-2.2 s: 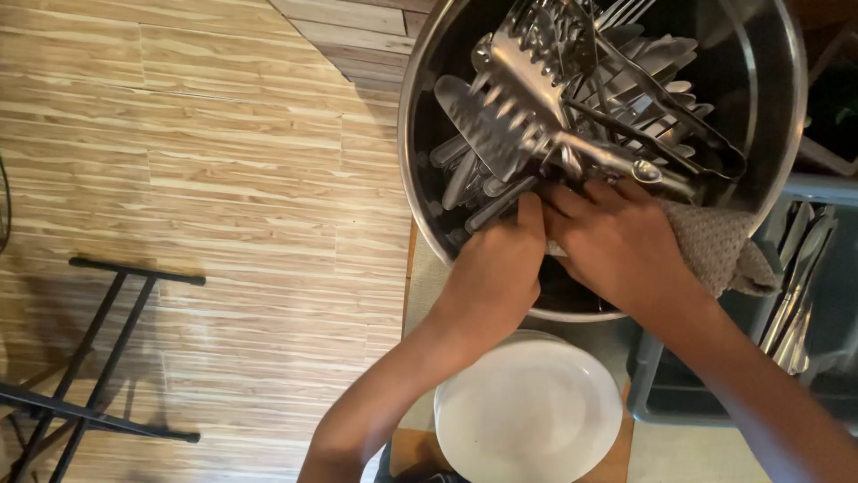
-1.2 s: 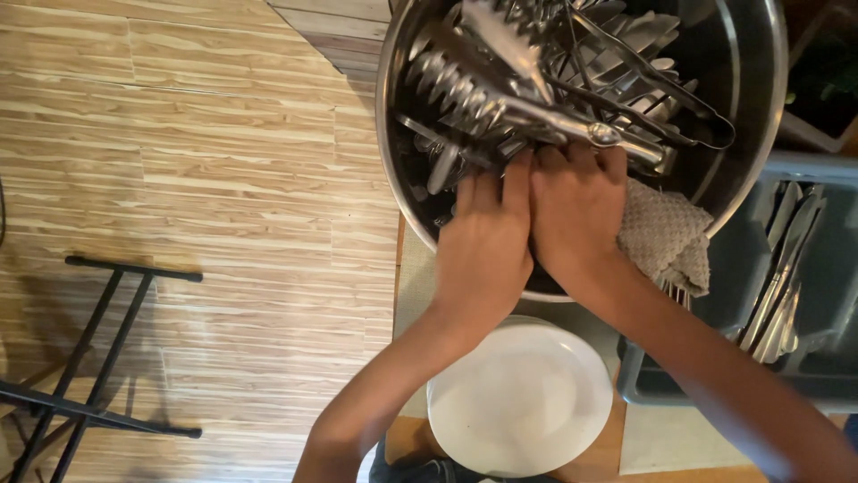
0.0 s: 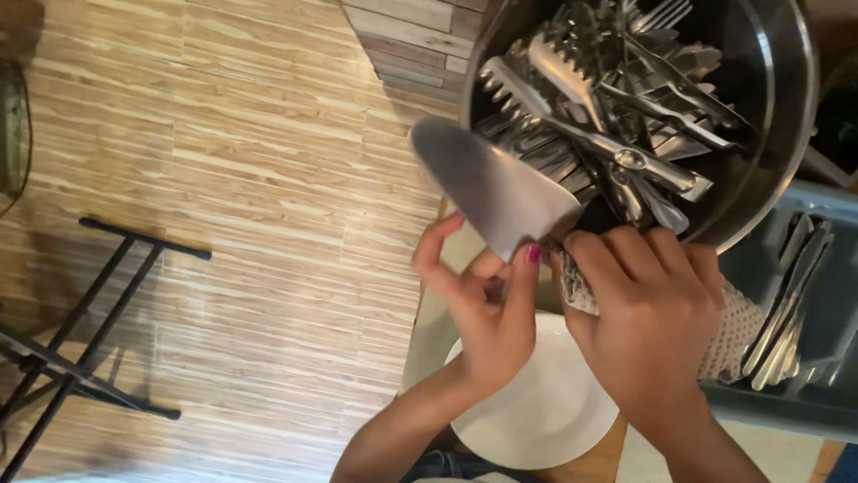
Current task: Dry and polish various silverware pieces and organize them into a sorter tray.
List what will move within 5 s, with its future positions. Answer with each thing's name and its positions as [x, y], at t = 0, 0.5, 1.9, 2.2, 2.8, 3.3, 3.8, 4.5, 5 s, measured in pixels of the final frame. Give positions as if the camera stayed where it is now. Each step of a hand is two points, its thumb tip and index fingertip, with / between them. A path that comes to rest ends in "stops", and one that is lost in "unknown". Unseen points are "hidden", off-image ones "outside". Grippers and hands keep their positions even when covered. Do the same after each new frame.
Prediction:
beige waffle-weave cloth: [724, 329] [638, 342] [737, 455] outside [857, 448] [700, 431] [774, 385] [775, 435] [705, 385]
steel cake server: [496, 190] [558, 226] [732, 328] [717, 343] [729, 340] [733, 336] [680, 366] [704, 337] [723, 317]
left hand: [529, 256]/[462, 219] [553, 278]/[564, 265] [700, 401]/[704, 385] [707, 382]/[680, 380] [708, 407]/[706, 395] [691, 386]/[697, 392] [690, 395]/[687, 411] [709, 399]/[714, 394] [686, 399]/[686, 400]
right hand: [571, 278]/[574, 248] [618, 349]/[676, 289] [739, 463]/[759, 466] outside outside [681, 427]/[709, 423] [750, 386]/[792, 392] [763, 418]/[818, 393] [709, 373]/[721, 341]

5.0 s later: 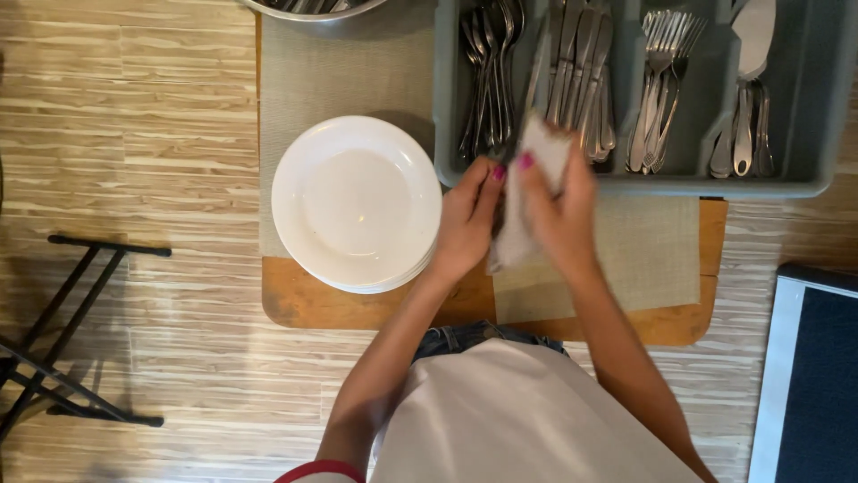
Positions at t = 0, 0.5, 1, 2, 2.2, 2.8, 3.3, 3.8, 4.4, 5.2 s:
beige waffle-weave cloth: [534, 181] [533, 144] [508, 167] [568, 167] [555, 185] [558, 205] [537, 230] [545, 248] [606, 272] [699, 229]
steel cake server: [528, 114] [558, 88] [509, 106] [527, 129] [557, 159] [555, 143] [542, 125] [528, 118] [616, 132] [703, 106]
left hand: [494, 175]/[503, 183] [515, 185]/[526, 195] [496, 188]/[515, 175] [495, 167]/[502, 186] [514, 177]/[543, 203] [523, 188]/[513, 224] [514, 170]/[515, 181] [528, 161]/[523, 170] [605, 203]/[611, 194] [717, 175]/[730, 144]
right hand: [526, 162]/[532, 135] [530, 153]/[537, 123] [506, 193]/[501, 149] [579, 161]/[588, 116] [562, 159]/[574, 96] [560, 167]/[571, 144] [539, 186]/[546, 165] [549, 205]/[551, 188] [617, 221]/[619, 210] [707, 167]/[702, 160]

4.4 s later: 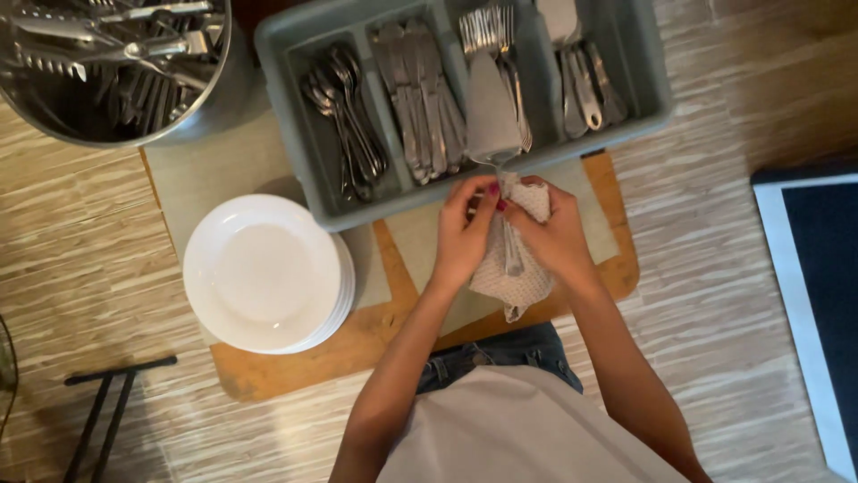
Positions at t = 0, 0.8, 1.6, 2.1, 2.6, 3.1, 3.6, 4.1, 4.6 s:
beige waffle-weave cloth: [515, 255] [613, 184] [638, 173] [651, 166] [488, 208] [290, 229] [263, 199] [295, 66] [298, 60]
steel cake server: [492, 123] [582, 68] [588, 53] [578, 37] [578, 37] hidden hidden hidden hidden
toothed steel serving tongs: [114, 56] [114, 56] [114, 56] [114, 56] [114, 56] [114, 56] [114, 56] [114, 56] [151, 89]
left hand: [492, 193]/[496, 183] [603, 130]/[603, 98] [598, 133]/[602, 92] [605, 150]/[608, 144] [465, 201]/[468, 192] [275, 221]/[282, 220] [242, 195]/[244, 180] [207, 129]/[202, 116] [218, 123]/[201, 103]
right hand: [507, 206]/[508, 194] [602, 123]/[595, 118] [625, 122]/[628, 110] [644, 132]/[652, 109] [473, 181]/[475, 157] [269, 196]/[271, 170] [264, 181]/[253, 152] [270, 105]/[234, 80] [256, 109]/[248, 89]

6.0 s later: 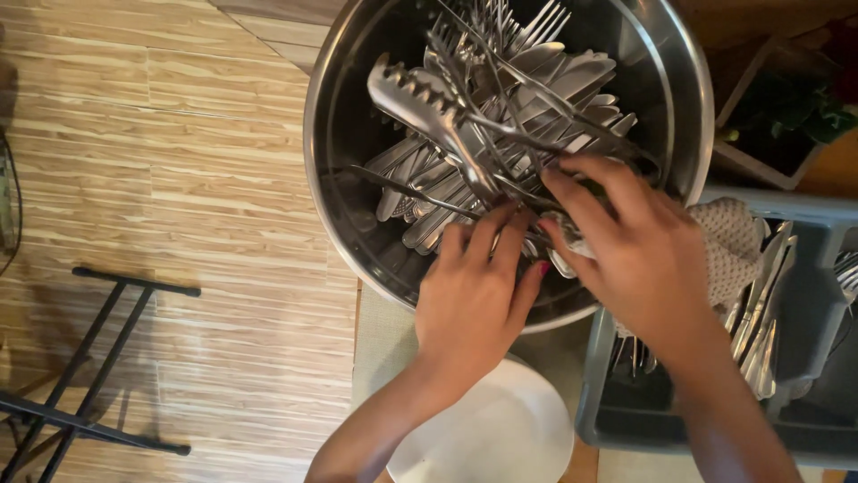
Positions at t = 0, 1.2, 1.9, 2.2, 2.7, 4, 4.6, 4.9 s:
beige waffle-weave cloth: [724, 250] [658, 260] [646, 245] [651, 240] [659, 224] [654, 319] [617, 397] [618, 435]
steel table knife: hidden hidden hidden hidden hidden [493, 296] [495, 306] [505, 325]
toothed steel serving tongs: [463, 148] [505, 175] [505, 175] [505, 175] [525, 156] [523, 112] stops
left hand: [536, 269]/[522, 213] [456, 238]/[448, 176] [455, 247]/[455, 221] [459, 250]/[459, 229] [495, 267]/[468, 263] [497, 348]/[479, 348] [492, 370]/[494, 384] [500, 341]/[498, 348]
right hand: [550, 225]/[552, 174] [508, 260]/[480, 203] [506, 229]/[495, 204] [509, 229]/[499, 217] [510, 240]/[508, 237] [517, 318]/[479, 288] [511, 361]/[480, 340] [516, 406]/[498, 399]

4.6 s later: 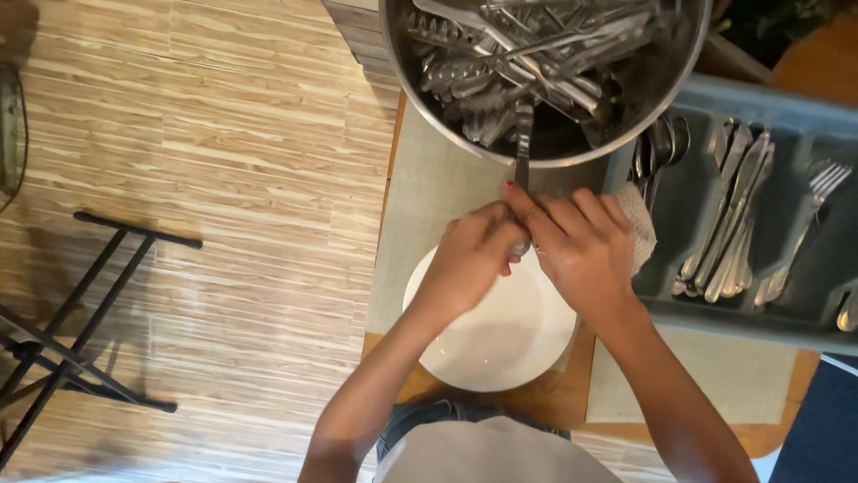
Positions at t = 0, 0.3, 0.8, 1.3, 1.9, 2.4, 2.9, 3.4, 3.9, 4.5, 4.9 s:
beige waffle-weave cloth: [637, 225] [638, 260] [571, 354] [543, 379] [554, 359] [657, 351] [631, 392] [645, 428] [690, 430] [697, 351] [695, 339]
steel table knife: [523, 158] [527, 194] [529, 211] [581, 291] [612, 310] [551, 307] [601, 361] [623, 340] [730, 304] [738, 216] [734, 204]
left hand: [516, 226]/[516, 246] [522, 206]/[518, 223] [520, 258]/[533, 263] [532, 333]/[540, 336] [533, 351]/[545, 336] [542, 345]/[530, 349] [574, 393]/[568, 382] [626, 366]/[661, 322] [739, 323]/[765, 309] [702, 286]/[698, 251] [701, 272]/[702, 240]
right hand: [535, 217]/[510, 184] [539, 257]/[524, 241] [561, 302]/[562, 284] [547, 310]/[543, 302] [551, 335]/[552, 332] [719, 351]/[731, 339] [707, 343]/[748, 308] [634, 394]/[657, 394] [686, 376]/[697, 370] [709, 274]/[706, 267] [691, 258]/[687, 248]

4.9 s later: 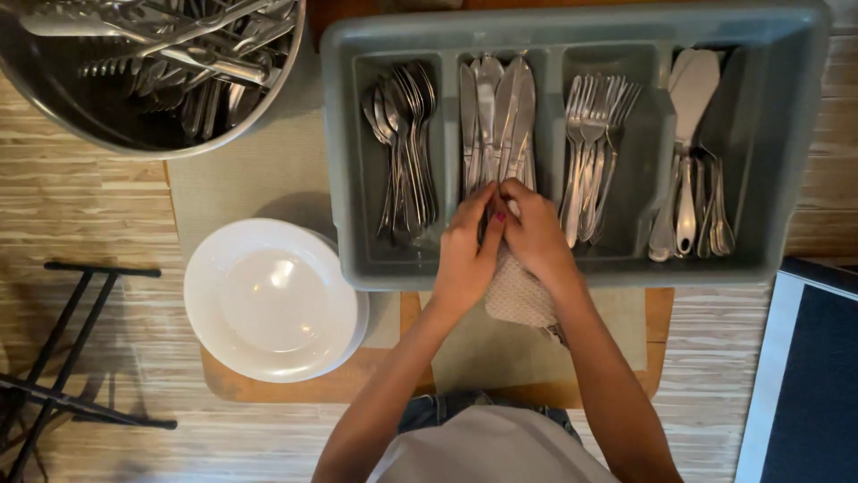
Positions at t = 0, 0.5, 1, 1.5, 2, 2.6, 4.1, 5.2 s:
beige waffle-weave cloth: [520, 288] [516, 291] [460, 356] [349, 355] [266, 273] [347, 173] [336, 103] [323, 97]
left hand: [496, 217]/[491, 183] [481, 223]/[486, 183] [424, 268]/[442, 261] [334, 277]/[351, 265] [220, 210]/[230, 200] [262, 189]/[253, 204] [230, 180]/[232, 178] [216, 171]/[224, 162]
right hand: [500, 205]/[497, 196] [490, 211]/[490, 193] [425, 277]/[427, 263] [301, 277]/[300, 269] [229, 205]/[226, 193] [271, 162]/[256, 149] [262, 151]/[257, 149] [261, 152]/[257, 149]

